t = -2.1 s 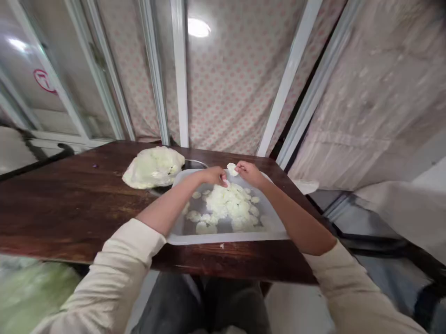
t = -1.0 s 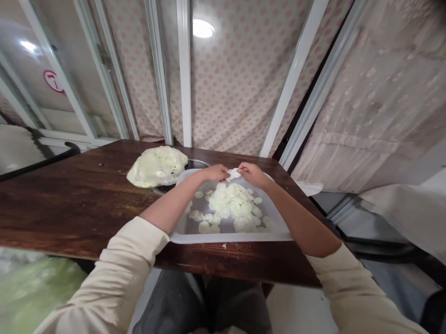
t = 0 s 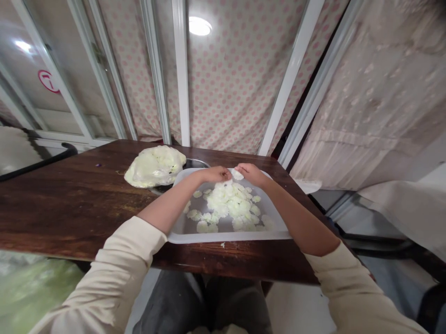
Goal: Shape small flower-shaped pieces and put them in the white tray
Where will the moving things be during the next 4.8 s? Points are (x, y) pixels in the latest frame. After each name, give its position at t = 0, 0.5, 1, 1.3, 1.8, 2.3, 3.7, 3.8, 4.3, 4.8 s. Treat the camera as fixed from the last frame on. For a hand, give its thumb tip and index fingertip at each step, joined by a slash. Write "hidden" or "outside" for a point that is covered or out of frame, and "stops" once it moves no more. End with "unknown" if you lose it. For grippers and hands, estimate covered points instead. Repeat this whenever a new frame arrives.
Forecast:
left hand: (232, 181)/(227, 182) (234, 174)/(225, 177) (226, 165)/(226, 162) (223, 179)/(218, 169) (234, 203)/(241, 178) (228, 195)/(241, 181) (232, 189)/(233, 185) (234, 191)/(237, 179) (235, 185)/(236, 185) (231, 181)/(235, 183)
right hand: (235, 167)/(242, 174) (237, 163)/(241, 170) (241, 161)/(239, 161) (238, 170)/(239, 170) (240, 177)/(241, 165) (237, 174)/(240, 166) (239, 171)/(240, 172) stops

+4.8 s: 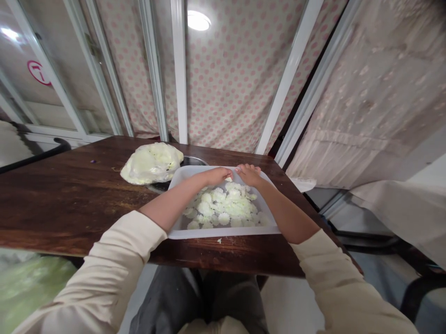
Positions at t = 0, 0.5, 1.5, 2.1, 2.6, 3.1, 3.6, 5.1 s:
white plastic tray: (225, 201) (225, 201) (225, 201) (225, 201) (225, 201) (225, 201) (225, 201) (228, 241)
left hand: (228, 179)/(232, 181) (230, 184)/(227, 187) (223, 185)/(232, 186) (231, 184)/(224, 184) (233, 189)/(222, 186) (215, 195)/(220, 194) (218, 190)/(222, 188) (220, 218)/(224, 186)
right hand: (236, 169)/(238, 170) (236, 169)/(238, 170) (236, 169)/(238, 171) (236, 169)/(238, 171) (237, 169)/(238, 171) (237, 169)/(238, 171) (237, 169)/(238, 171) (239, 195)/(247, 192)

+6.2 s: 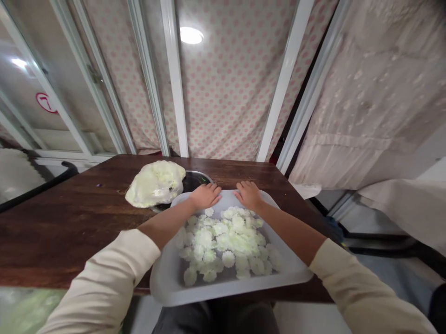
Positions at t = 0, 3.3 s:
white plastic tray: (226, 243) (238, 215)

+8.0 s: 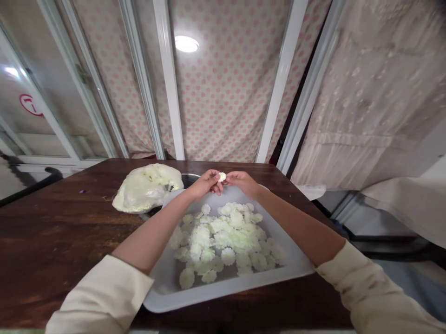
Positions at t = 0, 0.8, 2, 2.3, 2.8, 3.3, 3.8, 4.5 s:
left hand: (223, 174)/(220, 177) (228, 184)/(224, 176) (226, 187)/(224, 180) (225, 188)/(224, 181) (225, 189)/(224, 183) (225, 188)/(225, 183) (225, 186)/(223, 183) (221, 189)/(221, 183)
right hand: (225, 179)/(224, 180) (225, 179)/(224, 182) (222, 185)/(224, 186) (221, 184)/(223, 184) (223, 184)/(223, 187) (225, 184)/(224, 187) (224, 186)/(223, 186) (224, 188)/(223, 187)

